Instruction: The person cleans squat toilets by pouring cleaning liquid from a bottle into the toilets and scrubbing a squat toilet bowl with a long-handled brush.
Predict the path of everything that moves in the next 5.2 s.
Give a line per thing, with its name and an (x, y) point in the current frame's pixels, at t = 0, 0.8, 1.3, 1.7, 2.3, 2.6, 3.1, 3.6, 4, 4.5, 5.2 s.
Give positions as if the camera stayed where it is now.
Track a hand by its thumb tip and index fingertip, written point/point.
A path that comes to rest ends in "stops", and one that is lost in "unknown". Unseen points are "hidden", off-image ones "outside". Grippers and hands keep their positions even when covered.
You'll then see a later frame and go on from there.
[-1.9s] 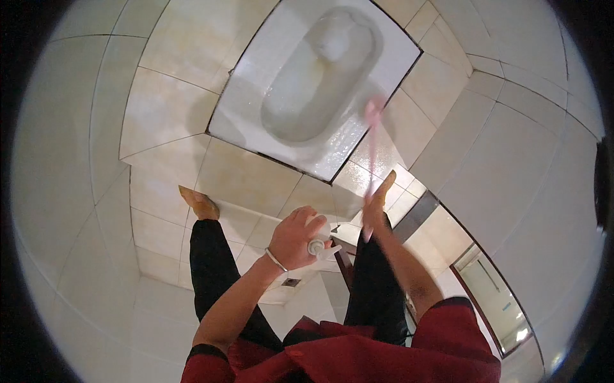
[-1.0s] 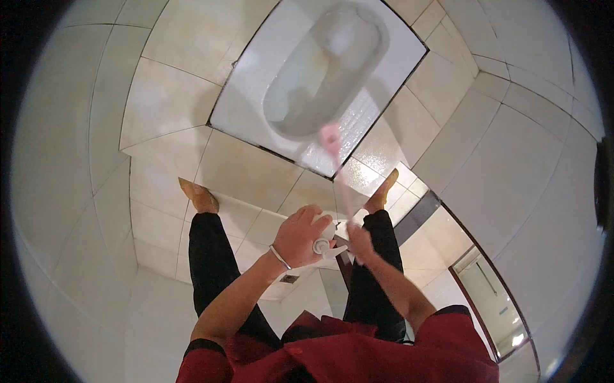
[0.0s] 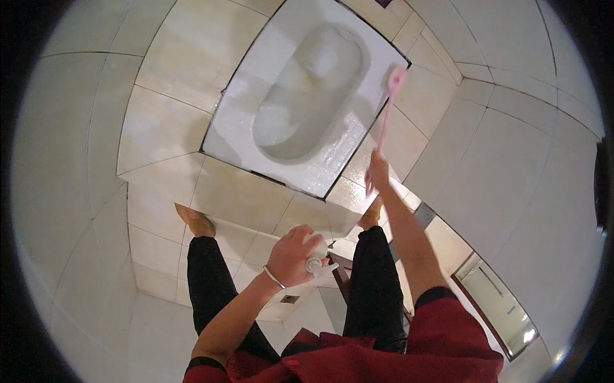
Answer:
pink long-handled toilet brush: (387, 120) (401, 118) (302, 35) (273, 36) (334, 69) (235, 78) (277, 165) (341, 73) (342, 87) (305, 167) (329, 83)
white pump bottle of cleaning liquid: (316, 255) (312, 254) (304, 250) (291, 249) (287, 251) (278, 240) (277, 242) (286, 243) (296, 240) (299, 239) (304, 244)
left hand: (326, 261)/(320, 240) (322, 258)/(316, 236) (316, 255)/(307, 232) (302, 255)/(293, 232) (299, 259)/(290, 233) (295, 248)/(279, 220) (294, 249)/(278, 222) (301, 251)/(289, 225) (309, 248)/(299, 221) (313, 246)/(303, 219) (315, 253)/(307, 226)
right hand: (373, 149)/(366, 167) (394, 142)/(391, 160) (320, 88)/(326, 91) (280, 67)/(279, 90) (322, 104)/(318, 122) (265, 121)/(274, 117) (319, 195)/(318, 184) (338, 107)/(340, 128) (356, 104)/(353, 102) (328, 205)/(326, 188) (333, 89)/(328, 97)

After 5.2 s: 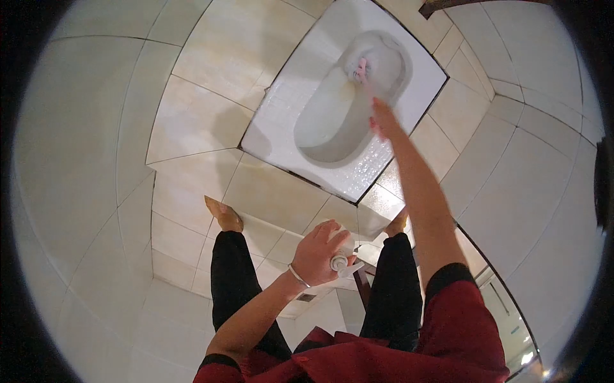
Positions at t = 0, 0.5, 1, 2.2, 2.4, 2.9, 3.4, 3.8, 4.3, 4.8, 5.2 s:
pink long-handled toilet brush: (369, 91) (310, 162) (338, 209) (410, 184) (422, 100) (390, 46) (420, 24) (462, 40) (457, 35) (480, 131) (425, 27)
white pump bottle of cleaning liquid: (342, 250) (334, 248) (338, 249) (347, 253) (346, 250) (350, 244) (358, 228) (366, 220) (379, 219) (375, 223) (369, 226)
left hand: (352, 259)/(347, 234) (348, 254)/(341, 228) (349, 255)/(342, 231) (355, 257)/(353, 235) (354, 254)/(352, 231) (358, 252)/(357, 228) (365, 235)/(366, 212) (372, 228)/(371, 206) (384, 228)/(384, 207) (379, 230)/(380, 206) (377, 234)/(375, 208)
right hand: (373, 98)/(367, 105) (346, 205)/(343, 185) (361, 263)/(362, 241) (401, 222)/(412, 208) (420, 124)/(417, 119) (400, 83)/(404, 67) (430, 56)/(428, 46) (477, 77)/(476, 59) (473, 76)/(472, 55) (469, 151)/(473, 145) (433, 57)/(438, 45)

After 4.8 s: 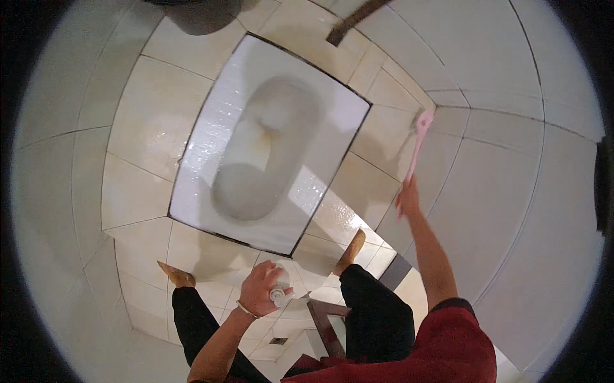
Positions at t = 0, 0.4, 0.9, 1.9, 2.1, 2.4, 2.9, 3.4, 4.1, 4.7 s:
pink long-handled toilet brush: (415, 156) (320, 59) (294, 61) (183, 162) (168, 214) (199, 249) (153, 215) (270, 272) (235, 244) (282, 173)
white pump bottle of cleaning liquid: (279, 285) (267, 291) (255, 301) (217, 319) (221, 322) (224, 328) (222, 332) (227, 335) (236, 335) (239, 331)
left hand: (288, 290)/(281, 269) (279, 297)/(269, 274) (269, 306)/(256, 284) (241, 339)/(239, 322) (246, 343)/(243, 328) (248, 349)/(247, 336) (244, 354)/(244, 343) (248, 360)/(249, 348) (256, 355)/(262, 342) (259, 348)/(262, 334)
right hand: (405, 181)/(410, 173) (333, 91)/(340, 74) (298, 90)/(308, 78) (209, 193)/(204, 175) (200, 236)/(193, 219) (234, 268)/(224, 251) (185, 237)/(177, 219) (304, 290)/(296, 271) (274, 274)/(271, 260) (289, 196)/(295, 185)

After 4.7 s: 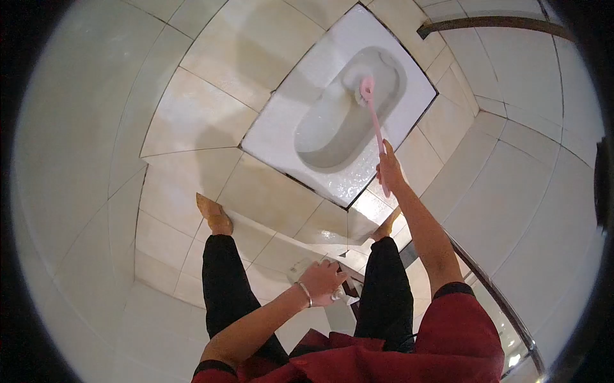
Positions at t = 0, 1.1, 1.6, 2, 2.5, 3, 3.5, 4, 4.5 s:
pink long-handled toilet brush: (376, 127) (378, 120) (338, 153) (369, 103) (373, 103) (422, 118) (408, 192) hidden hidden
white pump bottle of cleaning liquid: (313, 276) (317, 267) (316, 267) (317, 266) (314, 264) (319, 263) (324, 262) (332, 253) (337, 241)
left hand: (334, 295)/(340, 278) (338, 283)/(344, 266) (339, 285)/(345, 267) (336, 283)/(342, 267) (336, 277)/(343, 263) (339, 278)/(347, 262) (336, 276)/(342, 256) (344, 268)/(346, 245) (356, 259)/(356, 238)
right hand: (382, 148)/(382, 141) (385, 136)/(381, 135) (341, 189)/(347, 175) (370, 113)/(367, 113) (379, 113)/(373, 113) (420, 142)/(421, 136) (420, 228)/(424, 215) unknown

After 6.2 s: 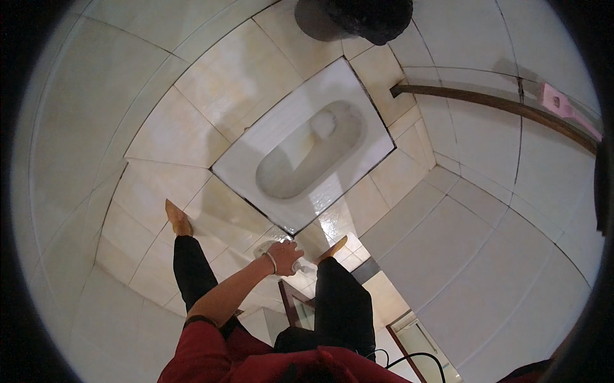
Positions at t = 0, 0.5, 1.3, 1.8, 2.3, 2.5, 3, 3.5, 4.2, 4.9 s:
pink long-handled toilet brush: hidden hidden (424, 149) (336, 154) (315, 199) (313, 173) (325, 165) (277, 199) (287, 168) (353, 176)
white pump bottle of cleaning liquid: hidden hidden (277, 269) (269, 272) (267, 275) (266, 276) (263, 275) (262, 277) (264, 278) (267, 277)

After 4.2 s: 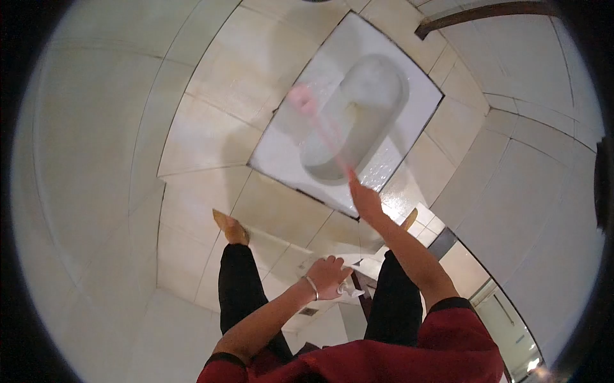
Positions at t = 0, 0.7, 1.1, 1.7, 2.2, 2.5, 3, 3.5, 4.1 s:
pink long-handled toilet brush: (331, 144) (407, 136) (378, 119) (435, 148) (412, 191) (376, 218) (419, 140) (386, 116) (340, 203)
right hand: (354, 192)/(353, 168) (411, 168)/(414, 154) (380, 127)/(375, 124) (435, 178)/(437, 172) (398, 235)/(406, 218) (392, 256)/(395, 237) (436, 183)/(436, 162) (391, 131)/(394, 127) (357, 239)/(352, 221)

